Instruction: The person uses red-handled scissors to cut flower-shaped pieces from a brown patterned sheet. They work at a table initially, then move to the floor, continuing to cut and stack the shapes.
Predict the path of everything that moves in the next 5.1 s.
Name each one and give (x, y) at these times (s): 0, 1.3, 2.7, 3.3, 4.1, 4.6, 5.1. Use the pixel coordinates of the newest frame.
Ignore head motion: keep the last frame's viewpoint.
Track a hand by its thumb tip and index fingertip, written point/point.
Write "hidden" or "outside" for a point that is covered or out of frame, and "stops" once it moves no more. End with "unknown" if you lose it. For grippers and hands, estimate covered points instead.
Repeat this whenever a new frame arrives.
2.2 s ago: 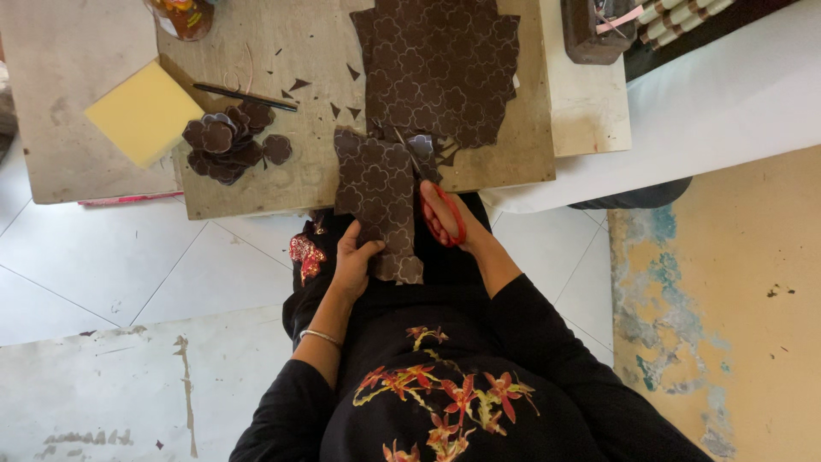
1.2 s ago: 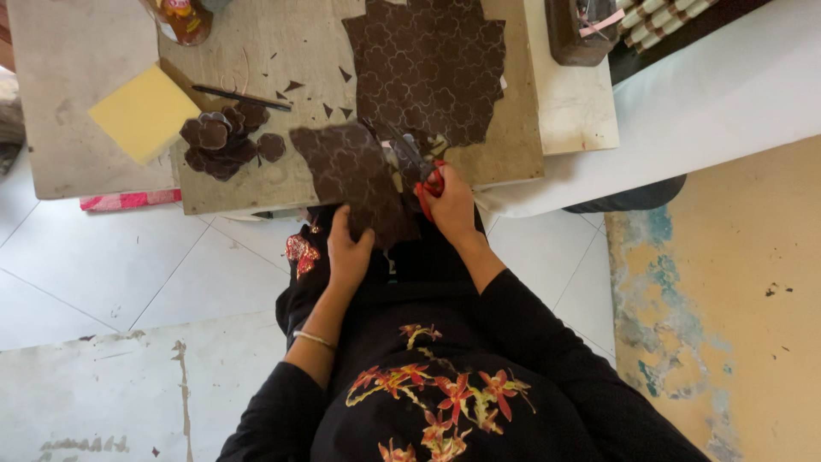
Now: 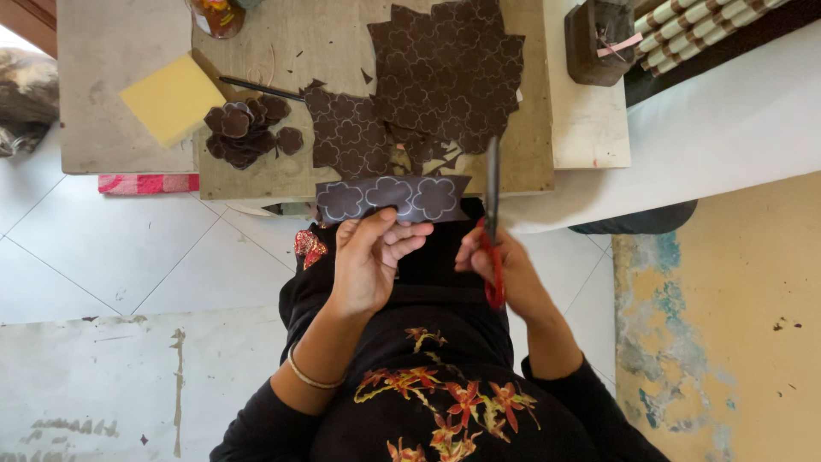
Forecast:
red-handled scissors: (493, 228) (461, 269) (457, 268) (460, 266) (460, 262) (444, 208) (424, 178)
brown patterned strip: (391, 199) (435, 185) (438, 188) (444, 189) (441, 176) (399, 121) (399, 121)
brown flower cutout: hidden hidden hidden hidden (407, 235) (390, 177) (375, 156)
left hand: (387, 215)/(397, 217) (416, 227)/(415, 197) (424, 235)/(392, 180) (423, 235)/(391, 177) (418, 235)/(390, 171) (400, 183)/(382, 118) (385, 156)/(370, 104)
right hand: (473, 256)/(469, 241) (474, 310)/(434, 275) (490, 320)/(441, 290) (494, 317)/(465, 296) (490, 312)/(474, 294) (452, 224)/(462, 236) (432, 176)/(446, 209)

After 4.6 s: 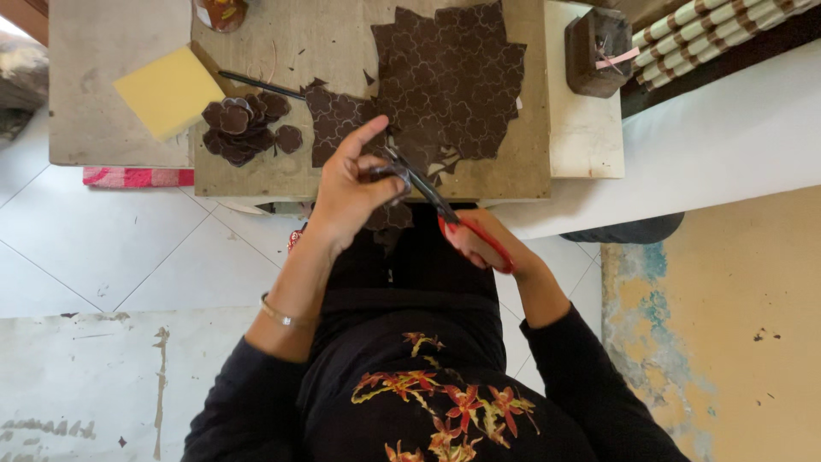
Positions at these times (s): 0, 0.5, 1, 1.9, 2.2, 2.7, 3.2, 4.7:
red-handled scissors: (444, 212) (423, 182) (444, 174) (451, 237) (454, 243) (455, 241) (490, 203) (442, 252)
brown flower cutout: (391, 180) (374, 157) (364, 150) (408, 205) (405, 207) (402, 204) (427, 214) (404, 216)
left hand: (401, 186)/(385, 120) (385, 158)/(371, 105) (375, 145)/(366, 127) (424, 208)/(392, 148) (420, 216)/(385, 138) (414, 208)/(391, 140) (427, 218)/(418, 191) (411, 214)/(395, 202)
right hand: (451, 228)/(460, 241) (431, 180)/(444, 213) (436, 192)/(431, 196) (465, 286)/(435, 259) (480, 298)/(461, 276) (463, 280)/(471, 278) (449, 238)/(456, 231) (470, 308)/(428, 278)

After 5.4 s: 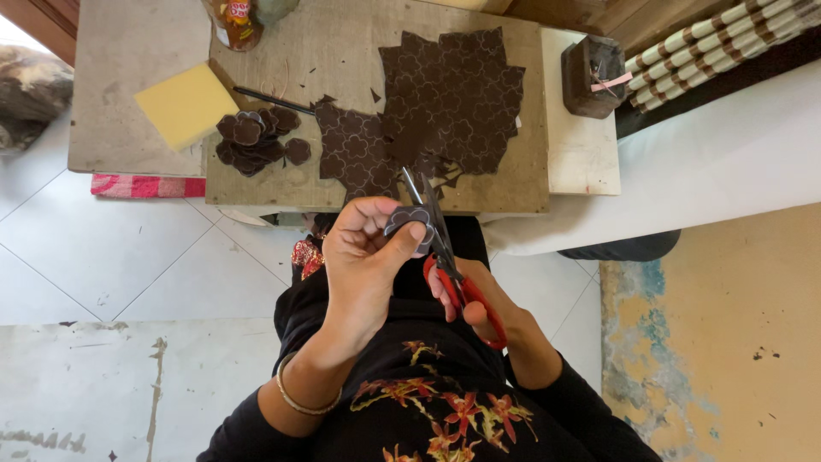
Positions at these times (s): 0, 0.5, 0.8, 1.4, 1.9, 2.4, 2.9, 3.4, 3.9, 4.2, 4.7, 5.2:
red-handled scissors: (446, 261) (450, 259) (453, 258) (445, 253) (453, 242) (452, 243) (450, 247) (436, 251) (423, 251) (428, 239) (460, 214) (469, 221)
brown flower cutout: (409, 228) (410, 231) (405, 231) (396, 224) (391, 193) (397, 194) (396, 198) (386, 202) (376, 208) (376, 191) (402, 188) (419, 218)
left hand: (416, 225)/(402, 209) (416, 230)/(408, 208) (415, 227)/(406, 209) (408, 217)/(397, 203) (404, 199)/(392, 174) (411, 202)/(396, 173) (409, 206)/(393, 178) (397, 206)/(380, 183) (386, 211)/(371, 190) (387, 197)/(377, 172) (400, 189)/(387, 181) (427, 222)/(427, 201)
right hand: (484, 315)/(443, 294) (488, 313)/(454, 296) (490, 312)/(464, 295) (475, 311)/(457, 286) (475, 297)/(441, 262) (481, 301)/(449, 274) (473, 295)/(448, 279) (466, 279)/(436, 287) (450, 267)/(439, 289) (453, 247)/(444, 276) (438, 245)/(434, 230) (456, 267)/(444, 233)

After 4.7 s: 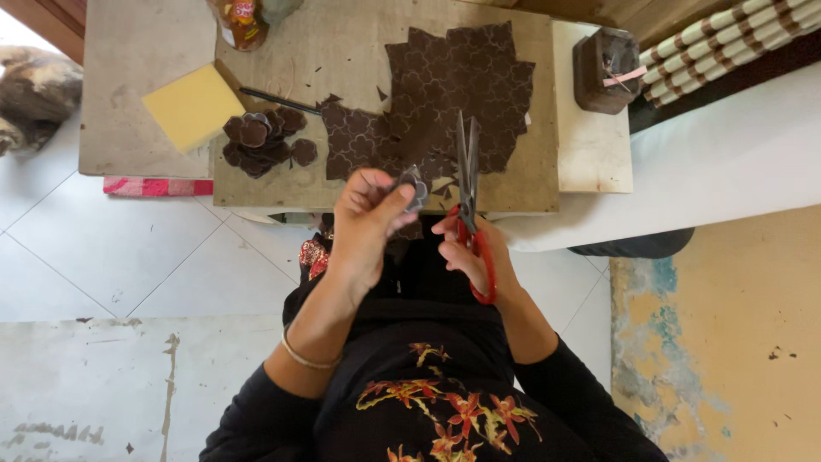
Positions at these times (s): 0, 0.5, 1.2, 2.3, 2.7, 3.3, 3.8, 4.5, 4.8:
red-handled scissors: (468, 216) (477, 224) (460, 253) (458, 256) (458, 256) (456, 254) (459, 255) (455, 259) (453, 259)
brown flower cutout: (409, 190) (427, 222) (421, 219) stops
left hand: (408, 191)/(394, 183) (435, 226)/(435, 204) (431, 224)/(420, 200) (429, 224)/(418, 205) (429, 221)/(420, 204) (430, 220)/(424, 205) (428, 223)/(421, 207) stops
right hand: (446, 247)/(442, 231) (465, 272)/(452, 236) (479, 305)/(440, 271) (496, 305)/(441, 285) (501, 299)/(447, 291) (503, 292)/(462, 295) (489, 285)/(434, 286) (486, 316)/(438, 282) (491, 306)/(459, 299)

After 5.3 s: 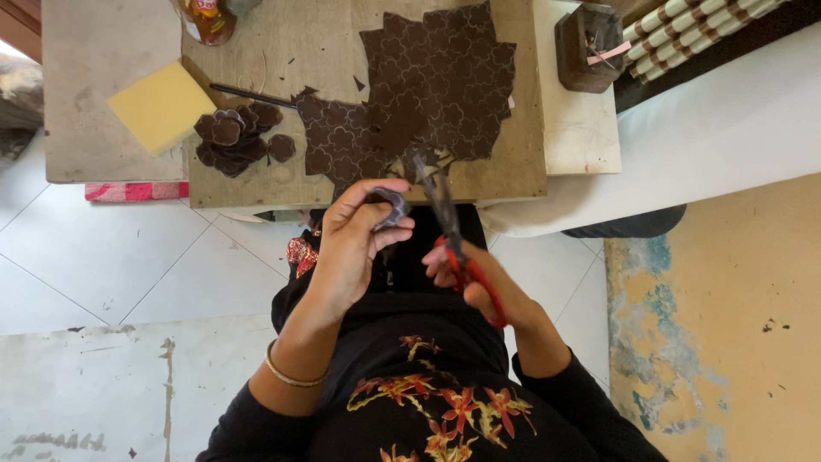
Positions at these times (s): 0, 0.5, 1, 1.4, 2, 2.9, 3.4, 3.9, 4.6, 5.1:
red-handled scissors: (453, 243) (491, 214) (505, 213) (473, 237) (460, 273) (469, 279) (469, 276) (467, 279) (478, 266) (476, 266)
brown flower cutout: (389, 207) (441, 243) (442, 225) (406, 205) (383, 196) (398, 202) (409, 208) (419, 225) (257, 116) (259, 117)
left hand: (386, 205)/(401, 188) (422, 230)/(430, 202) (431, 242)/(430, 233) (401, 224)/(400, 207) (377, 217)/(376, 194) (389, 233)/(390, 199) (400, 242)/(403, 205) (408, 257)/(411, 211) (257, 138)/(233, 104) (275, 141)/(258, 105)
right hand: (477, 297)/(434, 262) (456, 240)/(457, 237) (460, 231)/(459, 234) (451, 268)/(452, 261) (452, 316)/(459, 293) (469, 330)/(468, 297) (469, 327)/(473, 293) (477, 330)/(481, 302) (470, 288)/(480, 290) (467, 288)/(479, 293)

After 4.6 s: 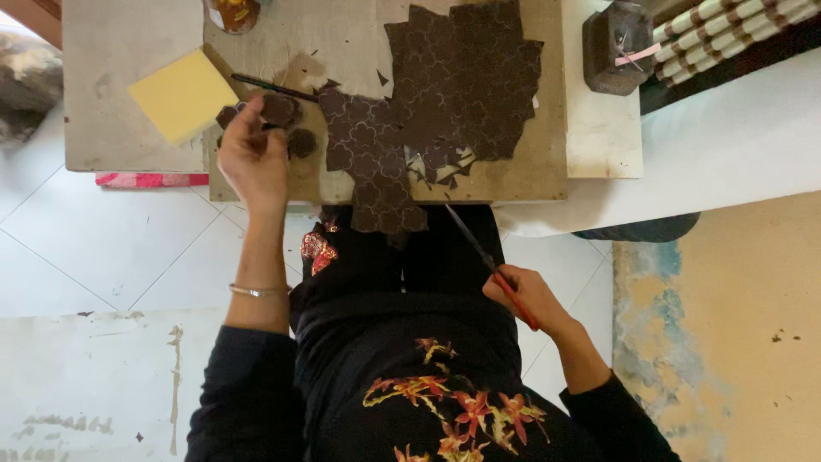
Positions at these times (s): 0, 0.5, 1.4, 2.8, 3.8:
red-handled scissors: (493, 267) (491, 267) (482, 265) (508, 305) (472, 328)
small brown patterned piece: hidden hidden (429, 147) (443, 320) (427, 300)
left hand: (277, 130)/(255, 96) (295, 135)/(280, 97) (422, 160)/(424, 150) (457, 330)/(457, 313) (445, 309)/(441, 303)
right hand: (485, 289)/(494, 291) (481, 289)/(493, 294) (475, 285)/(476, 295) (470, 331)/(466, 303) (490, 404)/(445, 333)

